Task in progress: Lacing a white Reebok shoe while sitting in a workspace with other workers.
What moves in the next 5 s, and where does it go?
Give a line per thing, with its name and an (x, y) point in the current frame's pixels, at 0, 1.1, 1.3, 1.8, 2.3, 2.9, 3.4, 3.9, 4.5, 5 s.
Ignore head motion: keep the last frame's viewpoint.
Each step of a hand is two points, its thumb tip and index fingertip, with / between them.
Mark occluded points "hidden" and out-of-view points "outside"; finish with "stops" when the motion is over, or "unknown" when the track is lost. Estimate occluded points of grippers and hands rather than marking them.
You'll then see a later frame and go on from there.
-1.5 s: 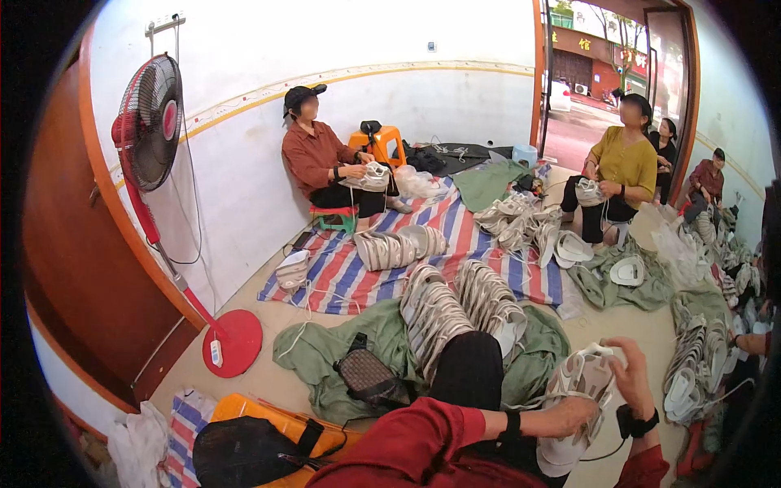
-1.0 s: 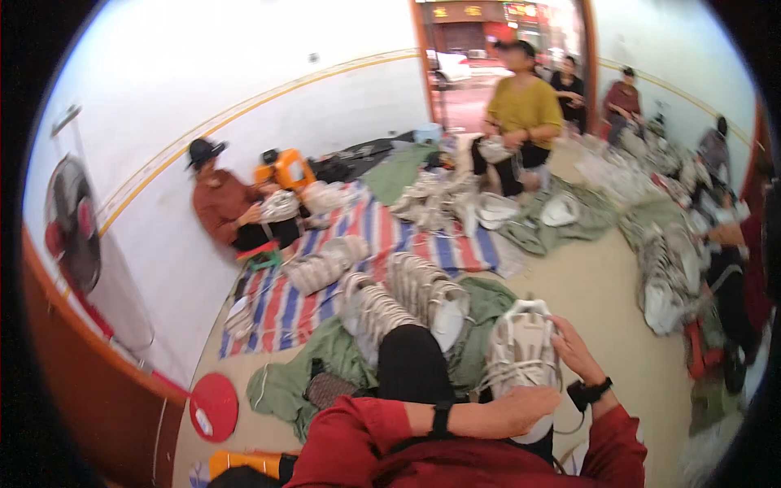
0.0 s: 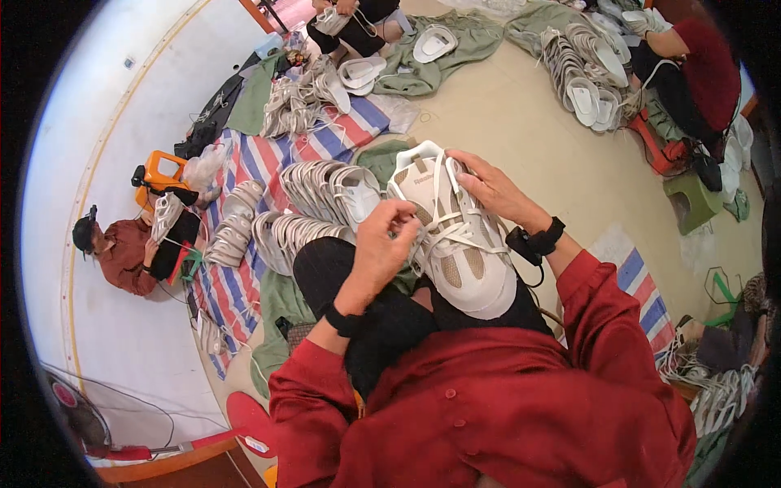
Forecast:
white shoelace: (447, 226) (465, 212) (465, 209) (466, 211) (465, 212) (438, 218) (422, 216) (414, 215) (454, 222) (454, 222)
left hand: (411, 220)/(410, 210) (409, 222)/(413, 223) (409, 225)/(414, 228) (407, 229)/(412, 229) (382, 236)/(385, 238) (284, 260)/(287, 264) (219, 247)/(219, 248) (261, 234)/(262, 230) outside outside
right hand: (462, 178)/(450, 156) (533, 156)/(526, 152) (531, 170)/(523, 166) (548, 168)/(535, 164) (547, 175)/(533, 179) (502, 194)/(492, 194) (497, 207)/(489, 197) (486, 212)/(478, 202) (498, 217)/(492, 208) (499, 218)/(492, 208)

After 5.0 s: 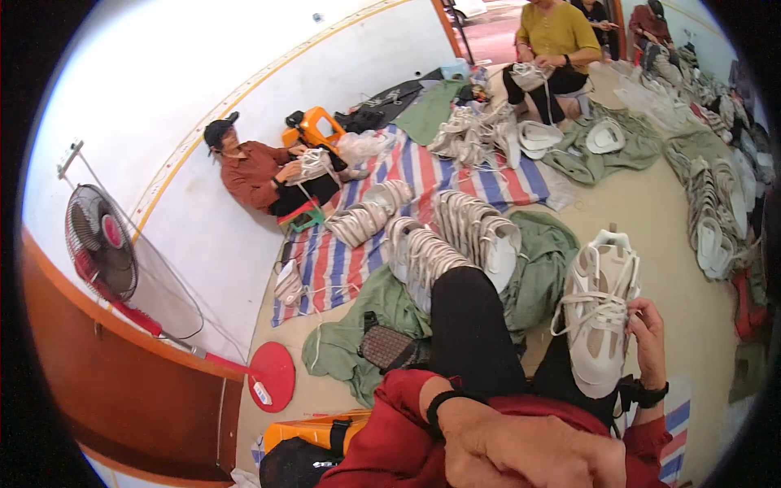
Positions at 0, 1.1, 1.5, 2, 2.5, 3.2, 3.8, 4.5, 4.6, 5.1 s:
white shoelace: (599, 307) (595, 304) (602, 307) (603, 308) (601, 307) (608, 303) (626, 300) (618, 296) (616, 296) (606, 301)
left hand: outside (570, 316)/(571, 307) (588, 316)/(586, 306) (588, 310)/(587, 300) (592, 310)/(587, 311) (584, 312)/(584, 308) (580, 317)/(584, 310) (576, 316)/(587, 295) (575, 315)/(587, 292) (572, 308)/(583, 291)
right hand: (632, 318)/(630, 308) (628, 314)/(624, 306) (627, 315)/(624, 306) (630, 309)/(625, 304) (614, 292)/(614, 281) (634, 283)/(633, 277) (768, 276)/(768, 267) (766, 241)/(765, 242) (765, 239)/(764, 240) (709, 258)/(709, 256)

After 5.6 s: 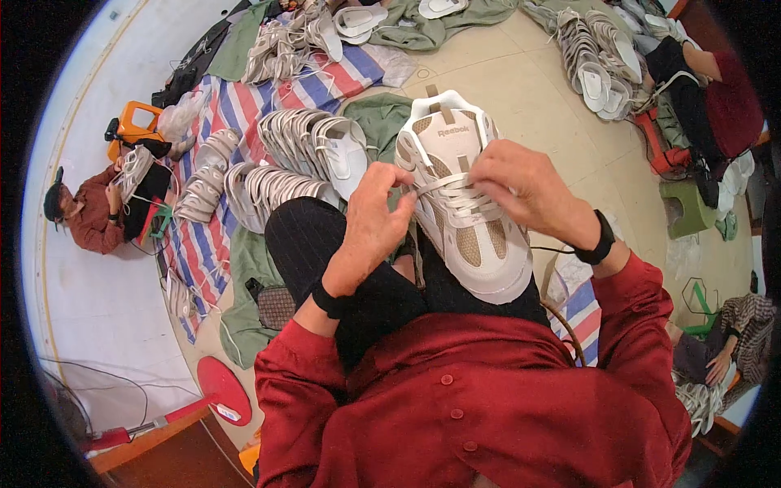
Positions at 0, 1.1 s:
left hand: (409, 194)/(406, 178) (428, 338)/(442, 325)
right hand: (486, 185)/(480, 178) (538, 356)/(540, 346)

